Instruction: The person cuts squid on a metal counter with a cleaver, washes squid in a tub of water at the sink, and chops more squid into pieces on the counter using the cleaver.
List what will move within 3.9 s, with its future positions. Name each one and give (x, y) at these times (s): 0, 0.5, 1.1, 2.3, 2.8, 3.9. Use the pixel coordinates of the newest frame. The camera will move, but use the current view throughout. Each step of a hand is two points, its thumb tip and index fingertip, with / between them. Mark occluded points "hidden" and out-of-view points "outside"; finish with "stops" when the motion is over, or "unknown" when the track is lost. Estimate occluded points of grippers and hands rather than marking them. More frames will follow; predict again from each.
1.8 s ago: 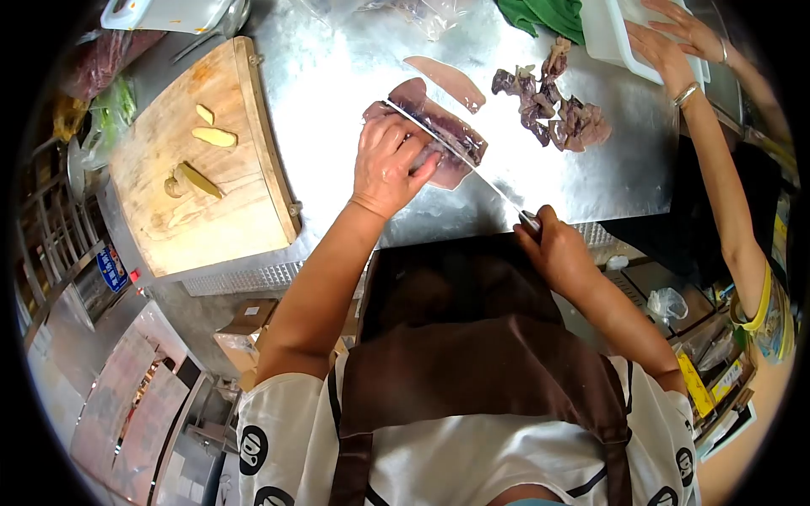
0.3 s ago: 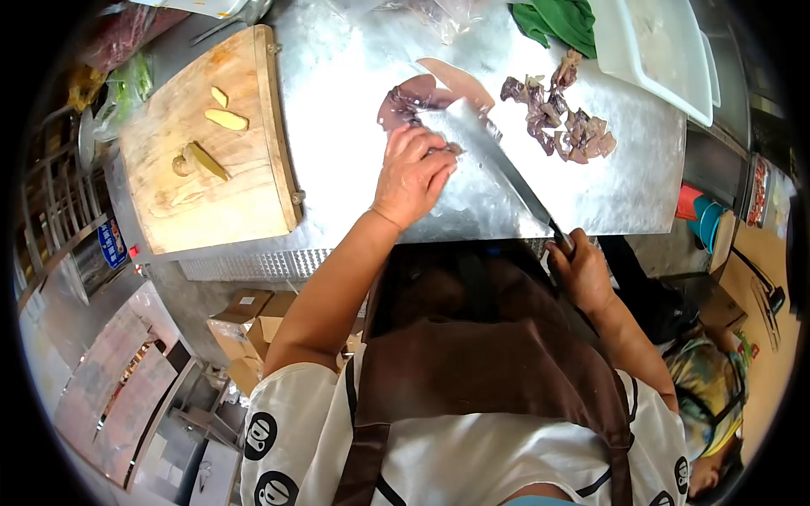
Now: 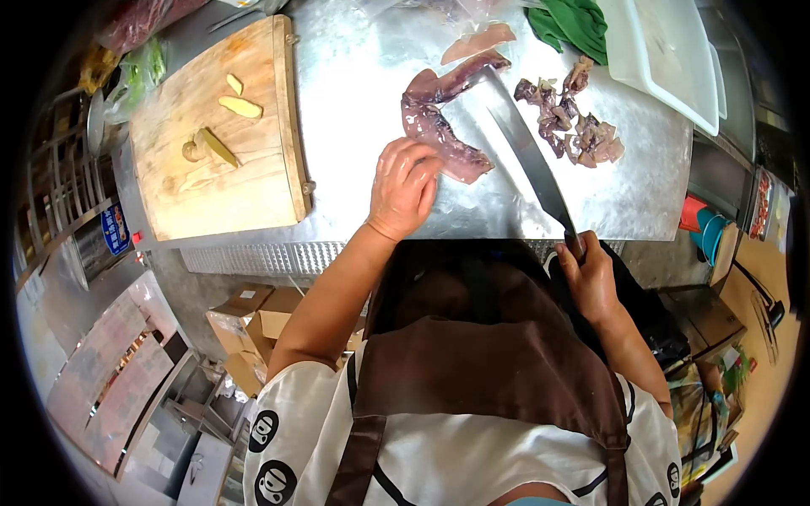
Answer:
steel cleaver: (532, 158) (471, 173) (465, 165) (435, 133) (434, 116) (586, 162)
purple squid body: (437, 120) (439, 117) (436, 115) (440, 108) (439, 103) (485, 107)
left hand: (433, 179)/(441, 169) (446, 176)/(447, 164) (449, 170)/(446, 158) (450, 170)/(448, 158) (445, 179)/(451, 158) (467, 95)/(473, 81)
right hand: (557, 248)/(575, 250) (521, 239)/(543, 234) (519, 234)/(540, 230) (478, 196)/(506, 193) (490, 193)/(517, 188) (582, 246)/(591, 259)

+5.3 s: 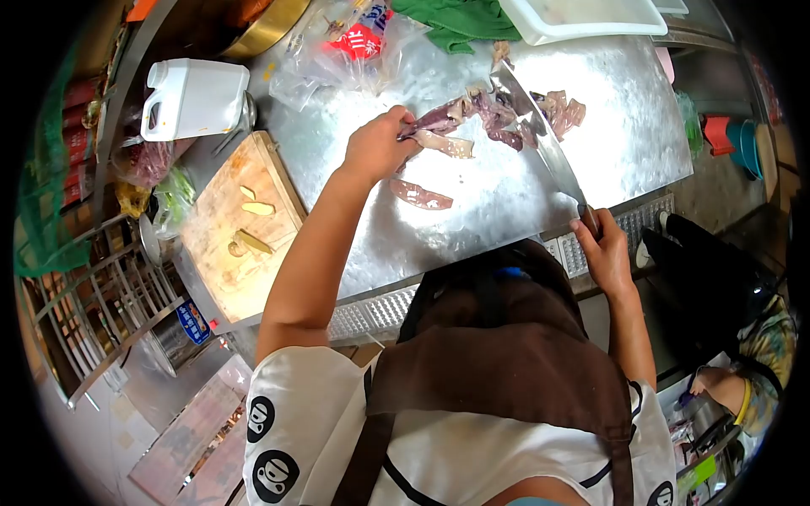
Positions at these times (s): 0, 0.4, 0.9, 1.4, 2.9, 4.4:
steel cleaver: (544, 142) (545, 142) (551, 148) (541, 149) (521, 149) (469, 158)
purple squid body: (428, 124) (433, 126) (427, 130) (420, 132) (408, 151) (406, 143)
pale pink squid strip: (442, 144) (442, 148) (425, 142) (425, 134) (427, 145) (425, 134)
left hand: (417, 146)/(406, 124) (427, 157)/(425, 126) (420, 142)/(409, 132) (421, 158)/(402, 138) (439, 179)/(418, 147) (427, 166)/(417, 152)
right hand: (575, 223)/(591, 232) (574, 227)/(586, 232) (574, 236)/(584, 237) (572, 230)/(584, 232) (558, 240)/(570, 239) (502, 248)/(522, 241)

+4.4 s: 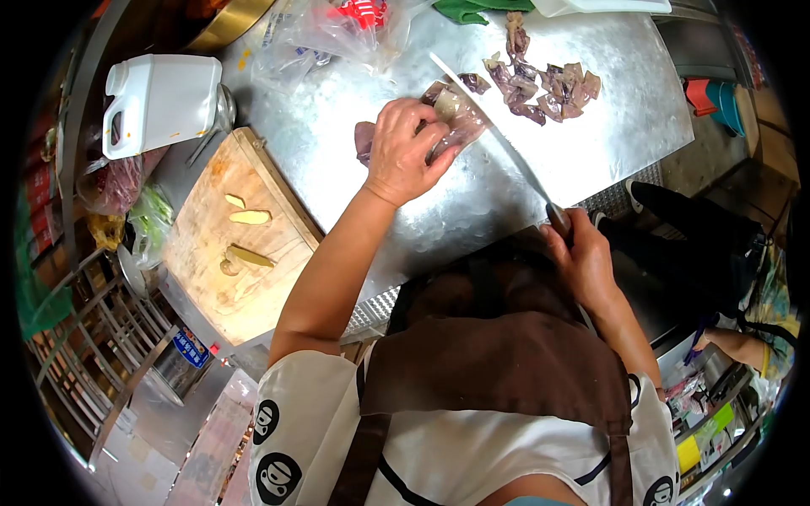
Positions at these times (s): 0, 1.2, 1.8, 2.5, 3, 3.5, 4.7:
steel cleaver: (499, 135) (460, 125) (460, 113) (501, 99) (467, 141) (454, 125) (465, 107)
purple squid body: (428, 123) (419, 125) (424, 125) (420, 131) (418, 127) (416, 123) (401, 130)
left hand: (452, 147)/(443, 132) (453, 139)/(446, 129) (456, 133)/(451, 126) (458, 132)/(443, 116) (446, 143)/(438, 128) (441, 135)/(437, 129) (379, 134)/(364, 123)
right hand: (546, 230)/(562, 220) (512, 207)/(534, 204) (500, 183)/(524, 181) (543, 198)/(565, 197) (522, 219)/(545, 217) (506, 201)/(529, 200) (521, 205)/(548, 200)

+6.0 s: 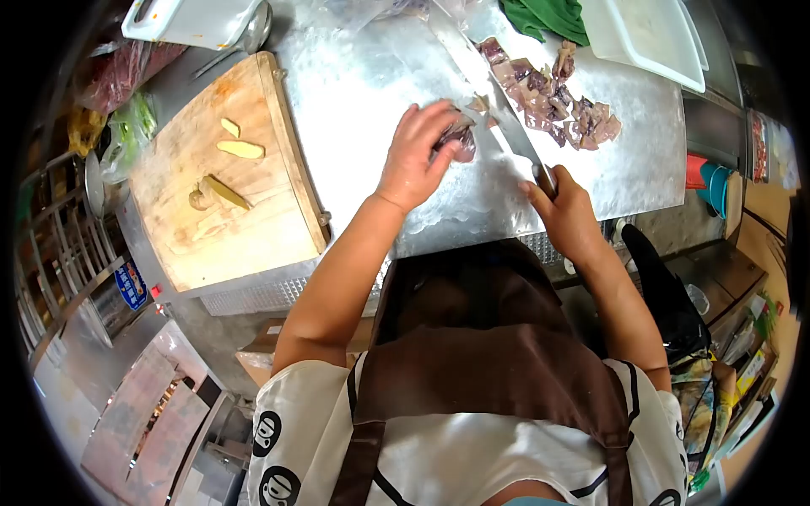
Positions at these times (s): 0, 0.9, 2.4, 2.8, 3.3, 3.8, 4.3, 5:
steel cleaver: (494, 99) (463, 161) (473, 148) (465, 140) (494, 113) (466, 128) (396, 112) (400, 102)
purple squid body: (453, 134) (444, 137) (444, 130) (440, 127) (433, 134) (418, 129) (416, 117) (430, 129)
left hand: (453, 143)/(455, 125) (438, 161)/(442, 152) (456, 155)/(458, 143) (453, 145)/(455, 136) (453, 161)/(454, 160) (395, 143)/(401, 127) (409, 132)/(406, 119) (412, 125)/(412, 119)
right hand: (526, 186)/(548, 189) (508, 246)/(531, 244) (509, 230)/(530, 228) (502, 223)/(525, 223) (516, 201)/(537, 203) (518, 217)/(543, 210) (470, 172)/(496, 160) (462, 158)/(491, 154)

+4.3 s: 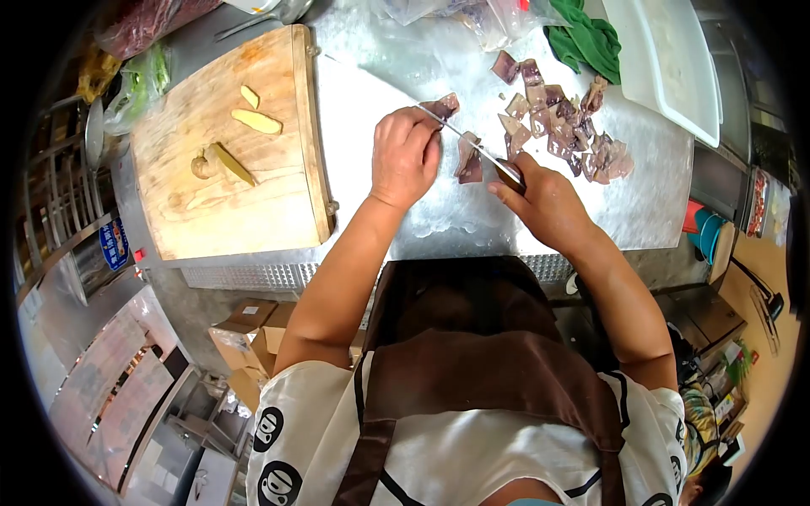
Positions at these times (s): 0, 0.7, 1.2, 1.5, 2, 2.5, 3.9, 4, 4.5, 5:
steel cleaver: (430, 114) (430, 99) (468, 78) (485, 120) (488, 202) (475, 185) (552, 184) (577, 188) (620, 189) (649, 131)
purple squid body: (443, 121) (455, 136) (462, 159) (459, 158) (451, 160) (443, 153) (520, 134) (525, 132) hidden hidden
pile of cut squid pieces: (562, 124) (562, 124) (562, 124) (562, 124) (562, 124) (562, 124) (562, 124) (562, 124) (567, 131) (554, 141)
left hand: (437, 136)/(438, 123) (442, 130)/(443, 123) (420, 137)/(423, 130) (468, 187)/(469, 178) (464, 200)/(468, 189) (466, 192)/(467, 187) (463, 206)/(470, 196) (464, 183)/(462, 153) (579, 130)/(581, 93) (583, 89)/(579, 80)
right hand: (495, 187)/(519, 180) (487, 173)/(514, 173) (509, 154)/(533, 153) (532, 218)/(555, 215) (543, 265)/(563, 257) (527, 243)/(549, 239) (557, 258)/(574, 254) (573, 269)/(588, 268) (604, 256)/(613, 261) (641, 225)/(652, 213)

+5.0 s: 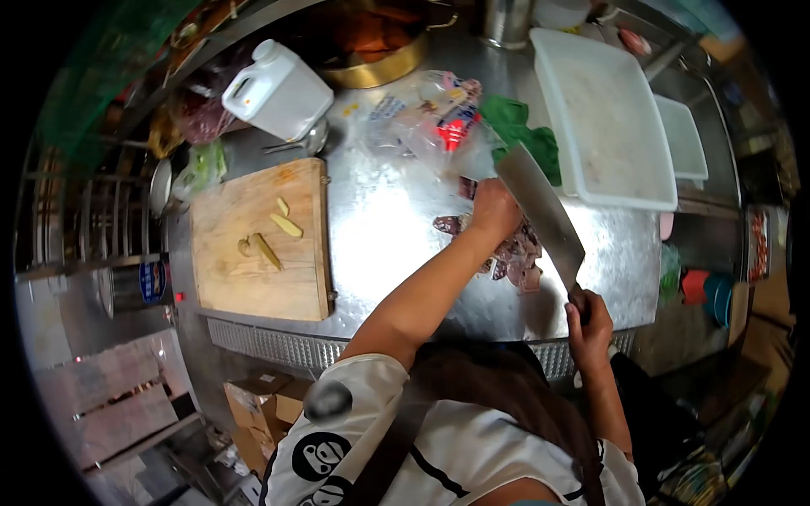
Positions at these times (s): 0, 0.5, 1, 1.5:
steel cleaver: (547, 225) (507, 127) (492, 126) (492, 126)
pile of cut squid pieces: (504, 245) (482, 236) stops
clear plastic bag with red and blue print: (430, 120) (430, 120) (417, 140) (418, 145)
pale squid piece with tentacles: (437, 106) (437, 106) (416, 114) (423, 87)
left hand: (520, 198)/(517, 190) (414, 163)/(387, 132) (407, 215)/(417, 198) (384, 195)/(383, 190)
right hand: (569, 305)/(582, 293) (518, 175)/(535, 160) (448, 107)/(451, 80) (442, 105)/(442, 81)

